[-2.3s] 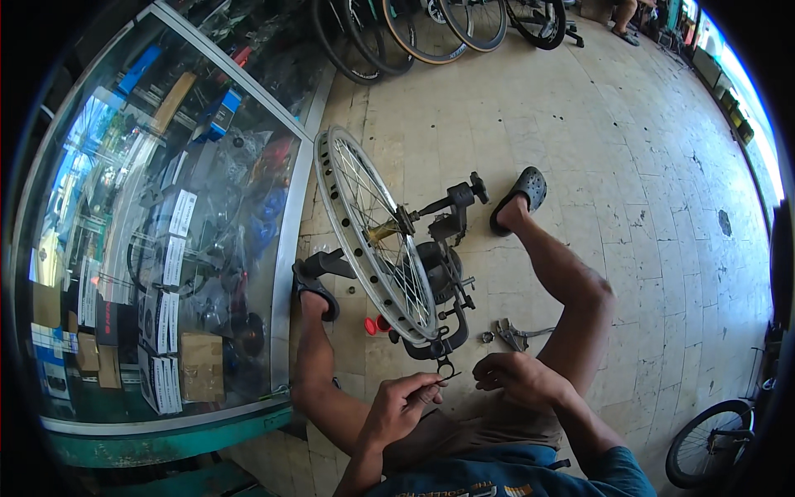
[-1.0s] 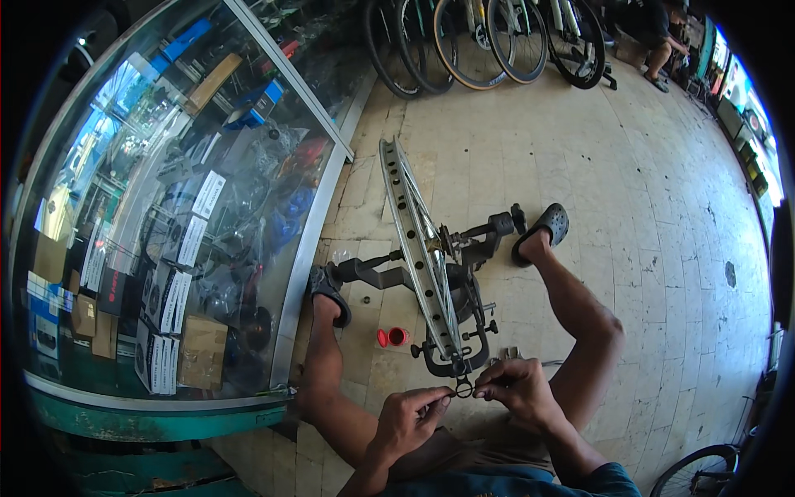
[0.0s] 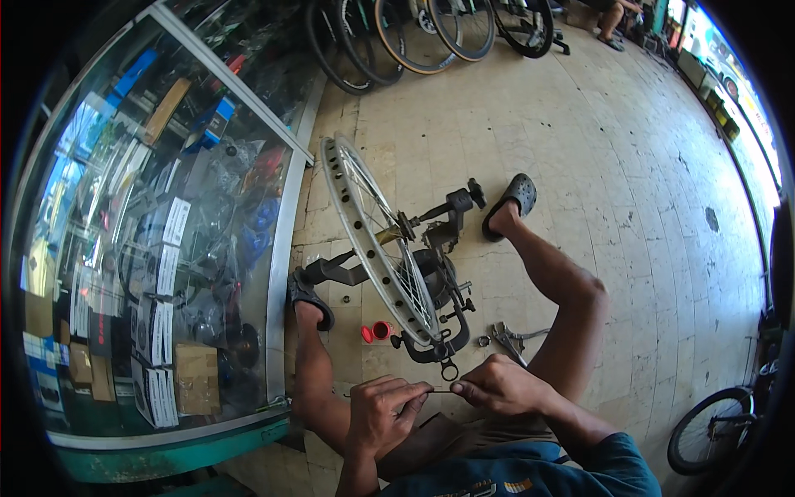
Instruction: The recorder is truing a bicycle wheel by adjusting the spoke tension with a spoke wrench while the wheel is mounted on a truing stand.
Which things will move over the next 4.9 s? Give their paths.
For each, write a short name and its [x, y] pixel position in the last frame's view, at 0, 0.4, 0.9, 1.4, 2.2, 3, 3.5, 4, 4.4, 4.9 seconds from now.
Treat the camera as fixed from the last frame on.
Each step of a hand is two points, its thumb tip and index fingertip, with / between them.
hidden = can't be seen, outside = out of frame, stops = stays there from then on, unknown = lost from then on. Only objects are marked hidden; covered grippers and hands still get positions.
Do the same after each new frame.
loose black spoke: [441, 391] [443, 384] [455, 368] [457, 379] [451, 363] [489, 370] [549, 237] [484, 231] [483, 246] [472, 263]
left hand: [422, 397]/[430, 389] [422, 394]/[430, 385] [428, 376]/[440, 363] [423, 382]/[436, 370] [424, 372]/[435, 362] [307, 259]/[309, 241] [365, 230]/[370, 212] [405, 270]/[408, 258] [408, 265]/[407, 252] [410, 258]/[407, 246]
right hand: [459, 388]/[483, 398] [459, 381]/[463, 388] [487, 361]/[491, 385] [489, 381]/[503, 397] [475, 356]/[487, 354] [522, 374]/[519, 370] [518, 300]/[517, 280] [428, 272]/[420, 254] [417, 265]/[404, 255] [402, 265]/[390, 259]

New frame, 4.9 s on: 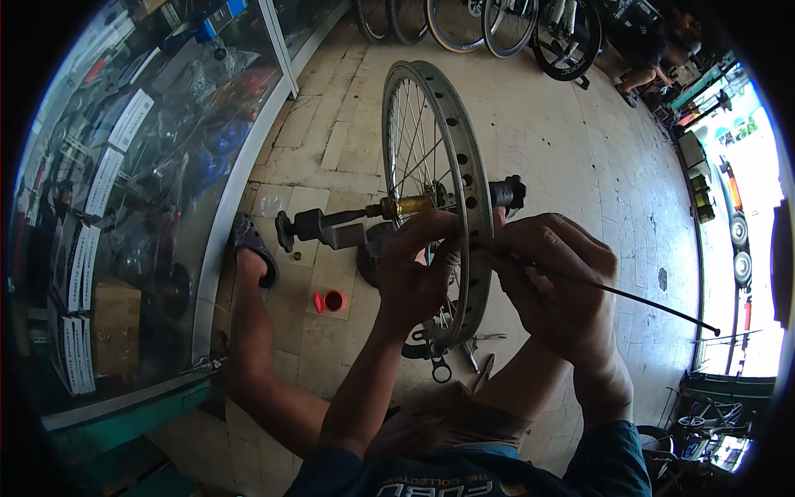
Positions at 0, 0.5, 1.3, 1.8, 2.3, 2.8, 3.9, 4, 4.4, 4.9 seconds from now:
loose black spoke: [605, 288] [592, 314] [588, 306] [604, 241] [592, 188] [577, 164] [589, 192] [584, 188] [517, 332] [448, 426]
left hand: [459, 243]/[468, 229] [467, 243]/[477, 231] [468, 242]/[470, 223] [471, 231]/[477, 209] [471, 225]/[474, 202] [472, 223]/[479, 199] [474, 223]/[483, 210] [476, 227]/[485, 215] [467, 261]/[472, 245] [434, 311]/[439, 297]
right hand: [493, 259]/[494, 250] [499, 261]/[496, 253] [492, 239]/[502, 244] [493, 227]/[511, 248] [493, 223]/[500, 240] [498, 216]/[509, 225] [504, 207]/[510, 223] [507, 212]/[512, 225] [518, 306]/[500, 310] [449, 361]/[434, 373]

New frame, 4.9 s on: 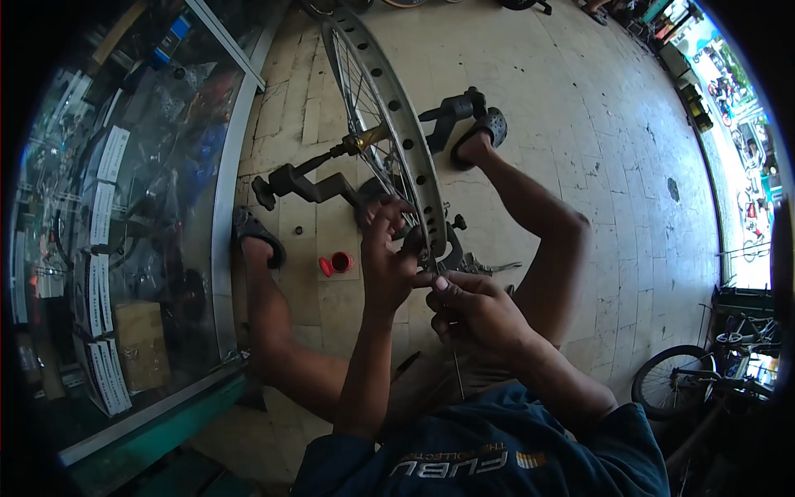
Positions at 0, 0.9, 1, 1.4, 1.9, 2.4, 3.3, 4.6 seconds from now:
silver spoked bicycle wheel: [383, 137] [331, 156] [329, 157] [337, 153] [339, 153] [336, 153] [348, 148] [333, 150]
loose black spoke: [453, 348] [436, 309] [430, 310] [429, 316] [431, 331] [433, 336] [435, 328] [431, 329]
left hand: [421, 234]/[421, 218] [409, 255]/[406, 257] [406, 256]/[405, 260] [406, 249]/[407, 255] [407, 255]/[405, 255] [397, 250]/[396, 247] [408, 246]/[407, 252] [386, 252]/[386, 255]
right hand: [439, 276]/[428, 292] [433, 308]/[430, 309] [427, 310]/[425, 311] [434, 319]/[432, 314] [463, 362]/[447, 372] [455, 362]/[452, 370] [454, 370]/[457, 383] [452, 373]/[448, 379]

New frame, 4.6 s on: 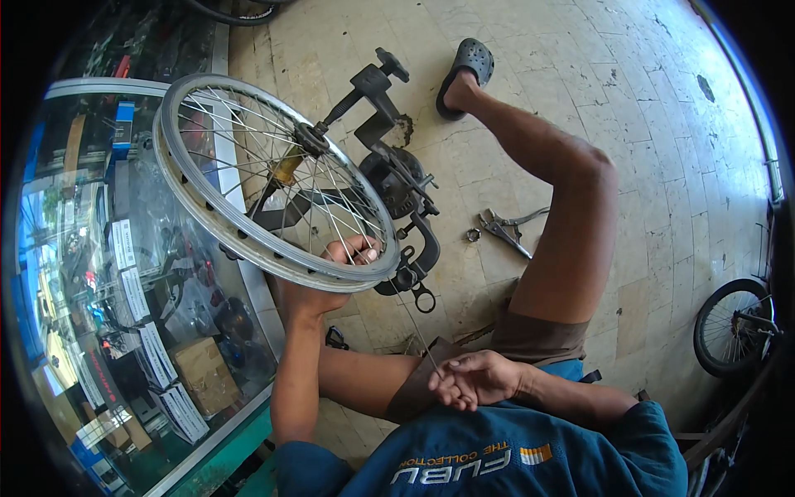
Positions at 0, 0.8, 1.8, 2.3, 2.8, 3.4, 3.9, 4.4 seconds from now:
silver spoked bicycle wheel: [278, 176] [274, 184] [277, 180] [279, 175] [315, 170] [325, 167] [315, 175] [302, 173]
loose black spoke: [419, 333] [412, 342] [420, 338] [415, 326] [424, 308] [432, 321] [436, 312] [439, 325]
left hand: [366, 255]/[369, 256] [372, 261]/[378, 261] [371, 254]/[376, 256] [376, 247]/[380, 248] [380, 230]/[384, 233] [384, 224]/[382, 232] [380, 227]/[381, 240] [378, 236]/[384, 240]
right hand: [446, 376]/[440, 384] [441, 385]/[439, 391] [445, 391]/[455, 402] [434, 356]/[443, 353] [438, 326]/[426, 331] [447, 351]/[441, 358] [444, 343]/[460, 341] [458, 352]/[468, 358]

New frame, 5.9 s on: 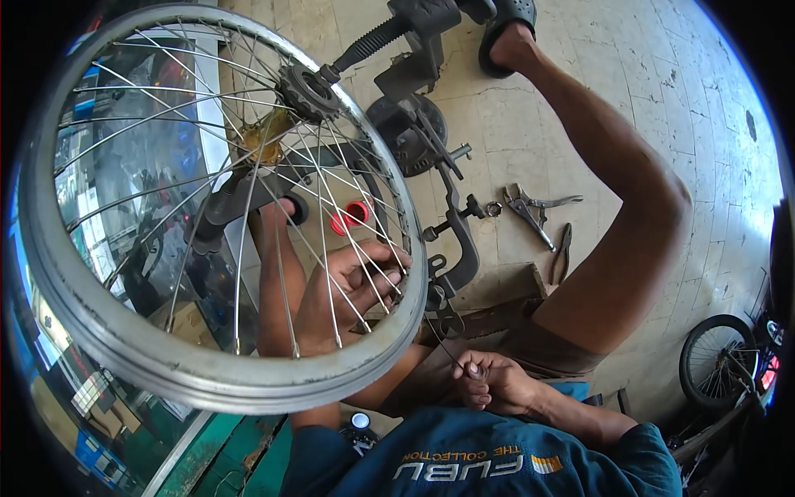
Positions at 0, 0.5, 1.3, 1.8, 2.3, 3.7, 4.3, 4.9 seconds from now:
silver spoked bicycle wheel: [236, 186] [247, 177] [249, 173] [252, 171] [254, 164] [259, 158] [305, 107] [254, 158]
loose black spoke: [445, 349] [448, 346] [461, 345] [456, 342] [452, 346] [456, 347] hidden hidden
round metal spoke wrench: [492, 209] [492, 209] [492, 209] [492, 209] [492, 209] [492, 209] [486, 193] [475, 164]
left hand: [397, 276]/[403, 268] [404, 274]/[403, 264] [403, 264]/[405, 254] [402, 267]/[405, 263] [404, 266]/[407, 266] [408, 259]/[409, 261] [445, 225]/[451, 210] [406, 253]/[401, 230]
right hand: [471, 365]/[465, 375] [474, 380]/[467, 387] [492, 382]/[490, 397] [476, 391]/[477, 395] [480, 392]/[481, 394] [486, 392]/[482, 385] [527, 194]/[529, 190] [489, 169]/[477, 167]

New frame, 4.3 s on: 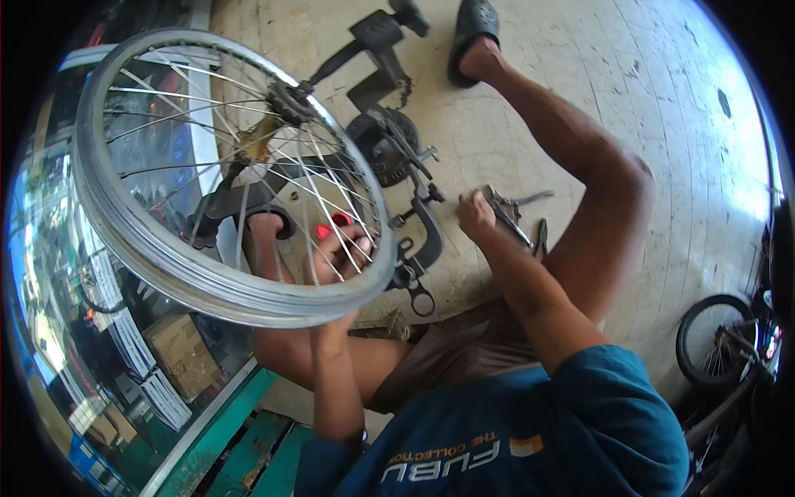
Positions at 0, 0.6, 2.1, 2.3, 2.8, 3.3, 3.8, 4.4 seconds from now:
silver spoked bicycle wheel: [241, 164] [208, 211] [216, 197] stops
round metal spoke wrench: [408, 210] [381, 188] [409, 137] [362, 191] [327, 255] [338, 257] [323, 259] [328, 258]
left hand: [363, 240]/[367, 228] [339, 272]/[332, 254] [343, 267]/[332, 254] [338, 270]/[327, 254] [320, 272]/[319, 263] [323, 271]/[319, 258] [319, 271]/[310, 253] [326, 275]/[311, 248]
right hand: [458, 209]/[460, 205] [393, 187]/[386, 189] [416, 145]/[407, 137] [384, 194]/[369, 182] [350, 249]/[323, 217] [361, 247]/[340, 248] [334, 241]/[327, 238] [336, 257]/[331, 247]

